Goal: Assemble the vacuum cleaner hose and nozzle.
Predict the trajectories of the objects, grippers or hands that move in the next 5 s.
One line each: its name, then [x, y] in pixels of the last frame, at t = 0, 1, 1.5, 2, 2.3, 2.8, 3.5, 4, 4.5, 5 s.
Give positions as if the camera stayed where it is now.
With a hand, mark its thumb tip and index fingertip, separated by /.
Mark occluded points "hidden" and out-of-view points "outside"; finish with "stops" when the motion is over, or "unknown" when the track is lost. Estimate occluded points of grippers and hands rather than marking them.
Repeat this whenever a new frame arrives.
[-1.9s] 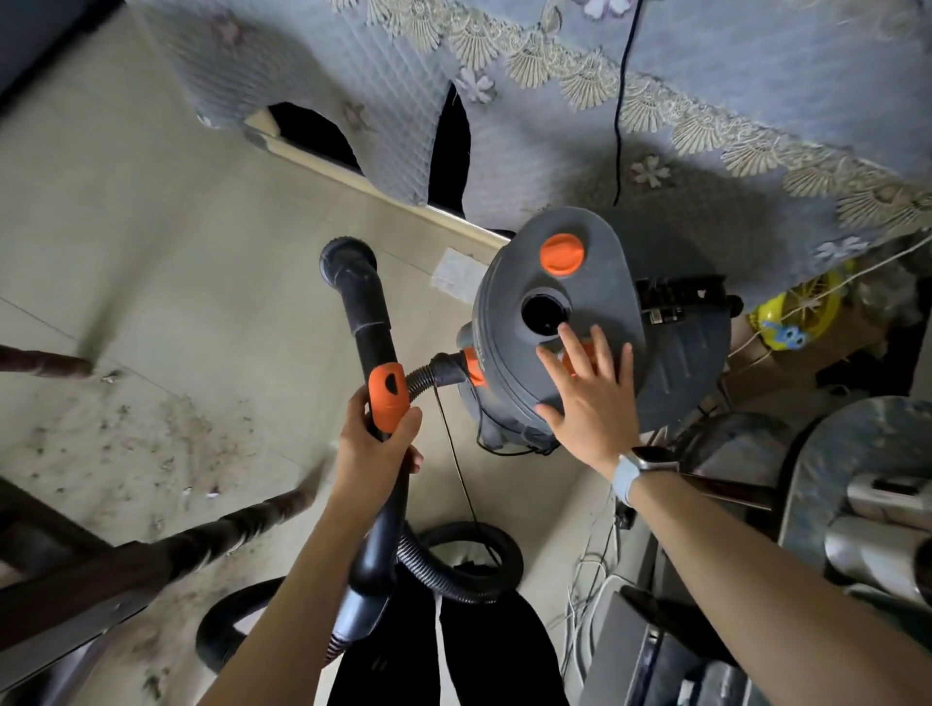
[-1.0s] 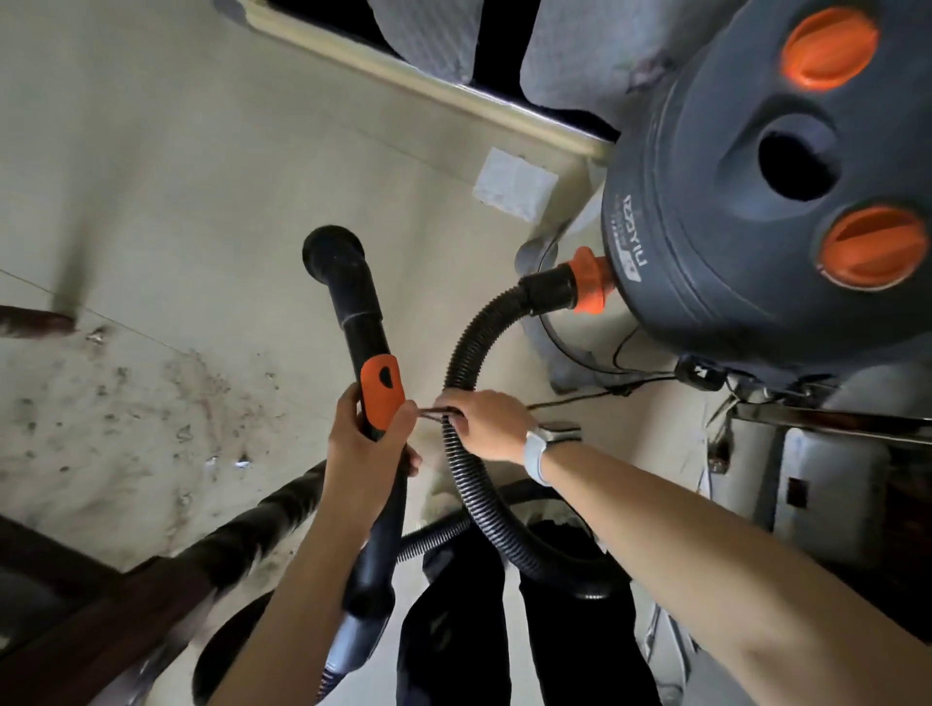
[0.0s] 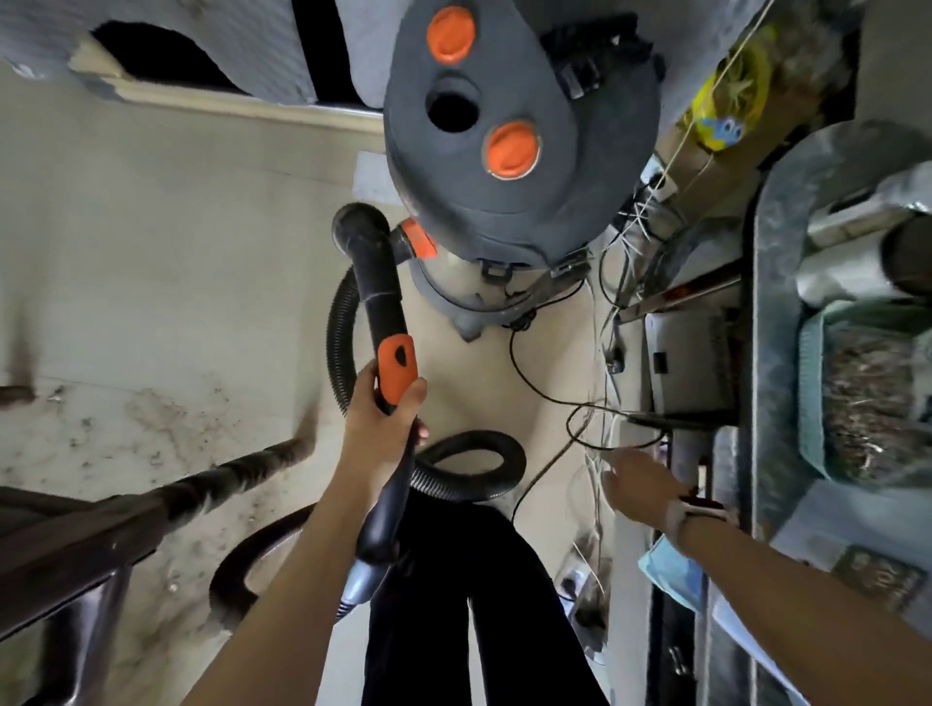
black vacuum hose with orange-collared handle and brush nozzle: [396, 367] [282, 142] [348, 127] [374, 150] [380, 160] [377, 156] [380, 142] [373, 145] [358, 160] [336, 281]
round orange vacuum knob: [451, 33] [451, 33] [451, 33] [451, 33] [451, 33] [451, 33] [451, 33] [448, 55] [442, 43] [451, 50]
left hand: [423, 378]/[402, 359] [300, 186]/[300, 227] [369, 164]/[372, 191] [393, 185]/[392, 212] [397, 190]/[395, 219] [394, 190]/[393, 214] [400, 165]/[397, 206] [393, 166]/[390, 209] [386, 179]/[385, 217] [373, 311]/[366, 336]
right hand: [607, 463]/[600, 453] [463, 71]/[454, 69] [510, 171]/[505, 155] [511, 168]/[530, 142] [529, 160]/[519, 148] [515, 190]/[536, 156] [497, 152]/[536, 149] [457, 46]/[466, 32] [428, 37]/[444, 37] [259, 207]/[295, 211]

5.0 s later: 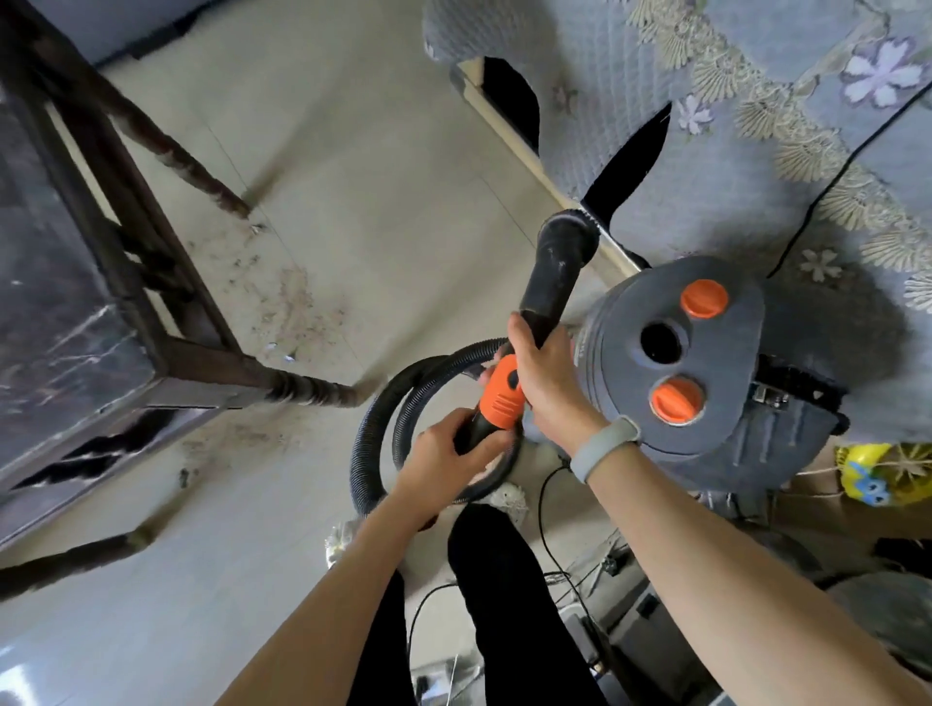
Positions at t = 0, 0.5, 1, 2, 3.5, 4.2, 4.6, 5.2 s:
black vacuum hose with orange-collared handle and brush nozzle: [504, 390] [277, 469] [184, 580] [111, 675] outside outside outside outside
left hand: [509, 434]/[488, 436] [251, 561]/[239, 582] [147, 674]/[143, 704] [123, 666]/[137, 674] outside outside outside outside
right hand: [505, 316]/[519, 323] [278, 397]/[283, 425] [174, 564]/[184, 561] outside outside outside outside outside

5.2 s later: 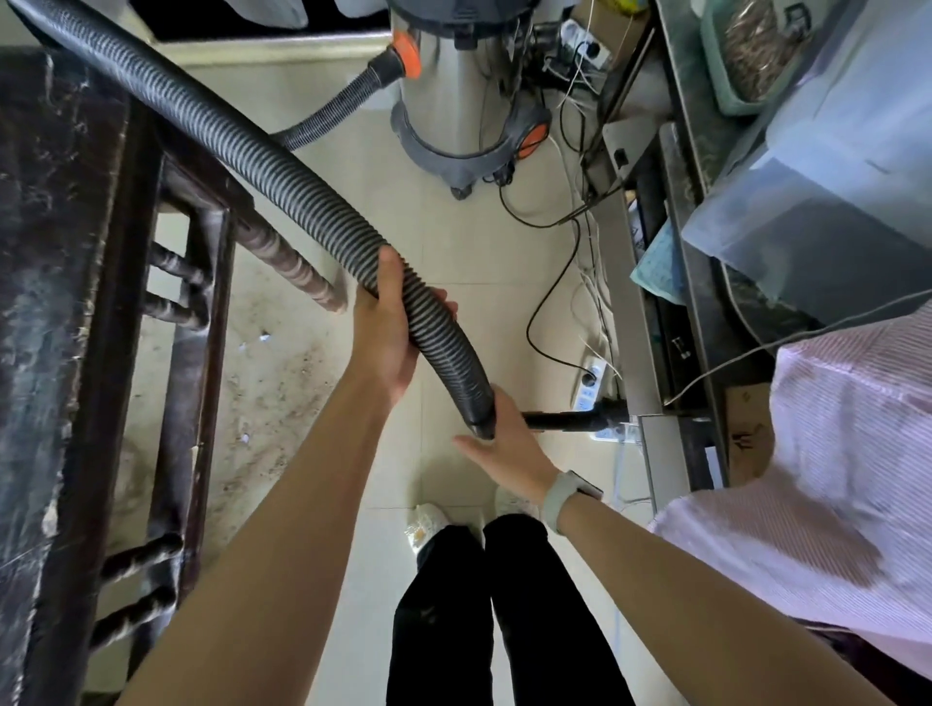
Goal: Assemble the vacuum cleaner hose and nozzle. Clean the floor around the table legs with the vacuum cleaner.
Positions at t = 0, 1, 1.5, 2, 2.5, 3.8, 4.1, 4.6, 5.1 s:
black vacuum hose with orange-collared handle and brush nozzle: [475, 405] [444, 419] [491, 428] [478, 329] [440, 52] [389, 452] [424, 441] [447, 395] [423, 380]
left hand: [395, 249]/[412, 278] [467, 451]/[443, 411] [453, 396]/[443, 384] [382, 299]/[404, 301] [381, 268]/[385, 283] [354, 489]/[347, 486] [385, 477]/[365, 471] [423, 451]/[398, 436] [409, 457]/[376, 444]
right hand: [458, 437]/[468, 397] [457, 288]/[454, 306] [391, 306]/[401, 281] [499, 317]/[484, 339] [475, 127]/[492, 66] [409, 452]/[408, 438] [437, 449]/[441, 437] [452, 402]/[455, 387] [423, 389]/[429, 376]

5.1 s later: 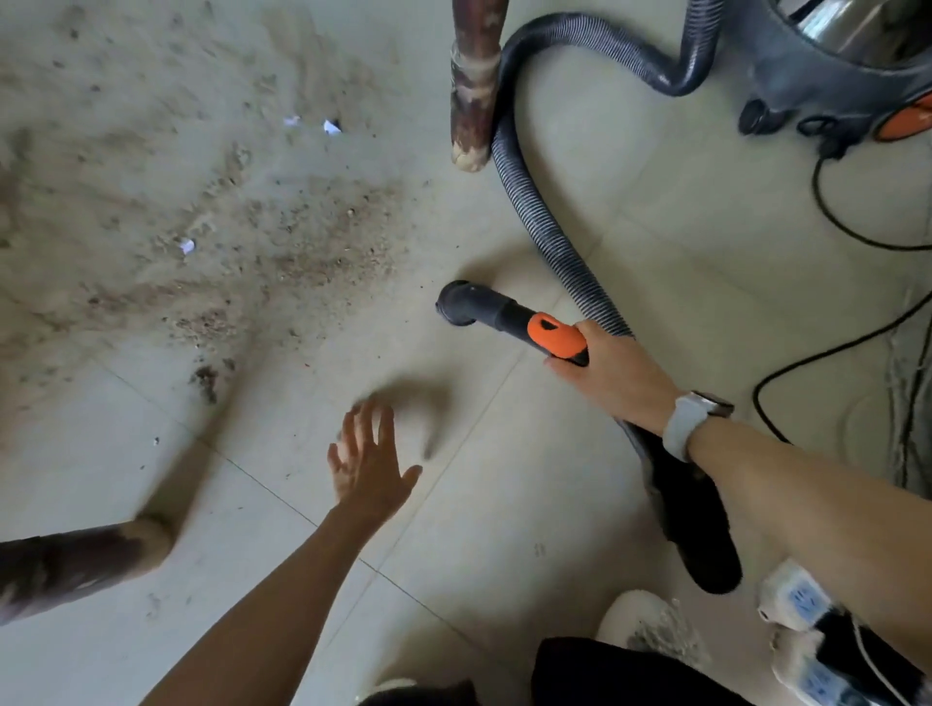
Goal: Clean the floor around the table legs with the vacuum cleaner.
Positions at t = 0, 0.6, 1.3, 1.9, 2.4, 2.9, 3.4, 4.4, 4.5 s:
black vacuum hose with orange-collared handle and brush nozzle: [555, 336] [487, 379] [516, 317] [520, 256] [500, 212] [485, 205] [442, 310] [412, 379] [398, 405]
left hand: [419, 460]/[381, 399] [398, 396]/[366, 357] [502, 288]/[497, 296] [539, 260]/[525, 255] [516, 222]/[509, 231] [503, 215]/[491, 224] [459, 325]/[452, 328] [431, 472]/[437, 509] [422, 496]/[423, 536]
right hand: [545, 352]/[570, 338] [488, 404]/[511, 380] [540, 364]/[557, 351] [546, 335]/[560, 347] [526, 326]/[543, 332] [508, 317]/[522, 328] [453, 469]/[459, 480] [393, 340]/[402, 354] [375, 364]/[386, 378]

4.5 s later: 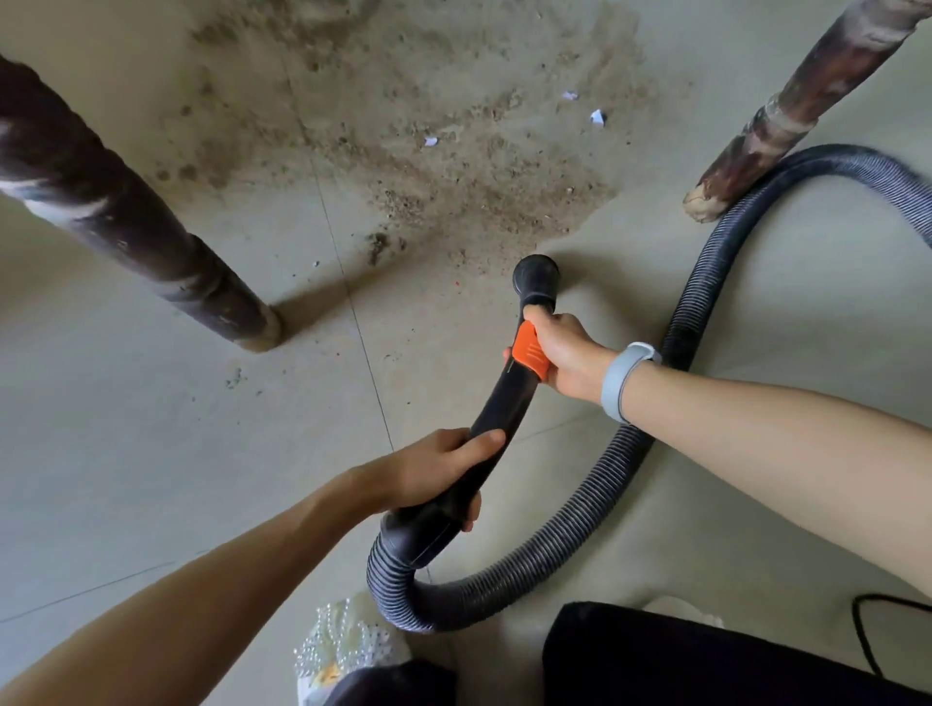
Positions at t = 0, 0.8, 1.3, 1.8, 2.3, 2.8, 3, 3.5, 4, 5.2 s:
black vacuum hose with orange-collared handle and brush nozzle: [529, 351] [382, 329] [340, 317] [317, 343] [360, 380] [369, 338] [371, 380] [264, 453] [274, 481] [187, 440]
left hand: [507, 433]/[483, 468] [394, 426]/[389, 465] [357, 399]/[365, 447] [371, 423]/[385, 465] [434, 463]/[455, 514] [444, 424]/[441, 458] [454, 479]/[459, 504] [362, 536]/[389, 547] [236, 418]/[268, 440] [161, 402]/[168, 416]
right hand: [523, 311]/[525, 327] [354, 319]/[369, 342] [316, 304]/[336, 321] [297, 335]/[318, 358] [339, 371]/[348, 397] [352, 326]/[348, 362] [346, 368]/[350, 401] [241, 445]/[271, 462] [233, 499]/[260, 511] [208, 480]/[256, 483]

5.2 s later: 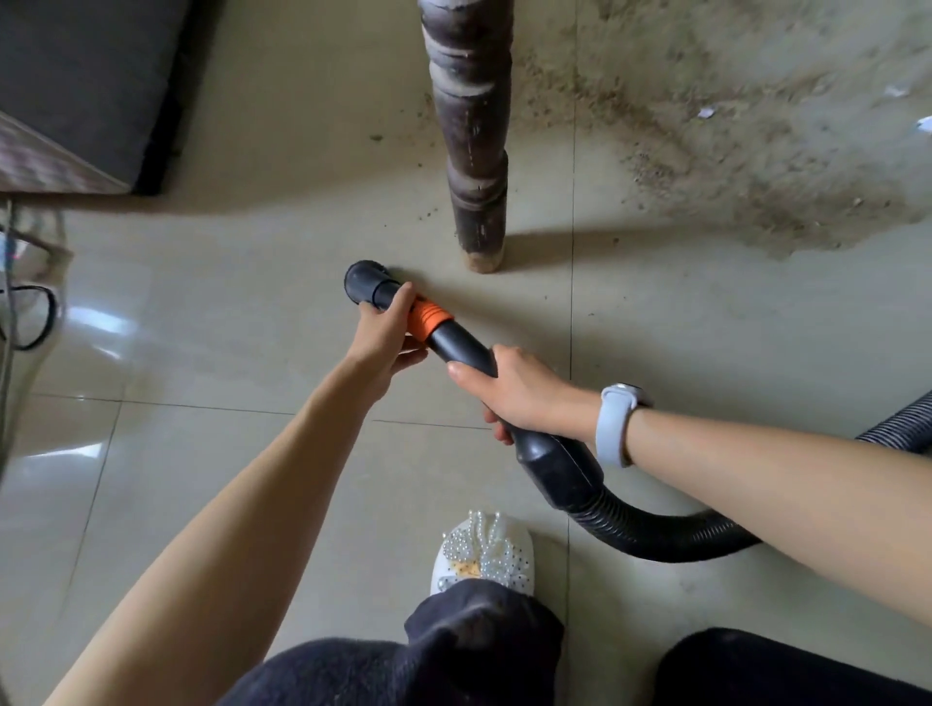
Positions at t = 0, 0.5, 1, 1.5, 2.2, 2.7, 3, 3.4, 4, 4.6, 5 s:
black vacuum hose with orange-collared handle and brush nozzle: [427, 322] [497, 406] [548, 413] [531, 352] [581, 389] [712, 359] [677, 432] [690, 336] [590, 430] [460, 438] [569, 437]
left hand: [412, 284]/[404, 300] [471, 371]/[458, 385] [525, 373]/[501, 382] [510, 320]/[488, 328] [556, 360]/[552, 390] [577, 412]/[555, 425] [482, 426]/[449, 415] [539, 449]/[508, 399] [435, 484]/[409, 451] [398, 511]/[367, 489] [400, 397]/[417, 407]
right hand: [447, 359]/[477, 378] [537, 451]/[571, 462] [586, 458]/[615, 472] [559, 386]/[592, 386] [625, 424]/[652, 404] [754, 398]/[786, 386] [736, 458]/[747, 436] [733, 375]/[763, 368] [648, 449]/[656, 430] [515, 455]/[524, 434] [626, 465]/[640, 449]

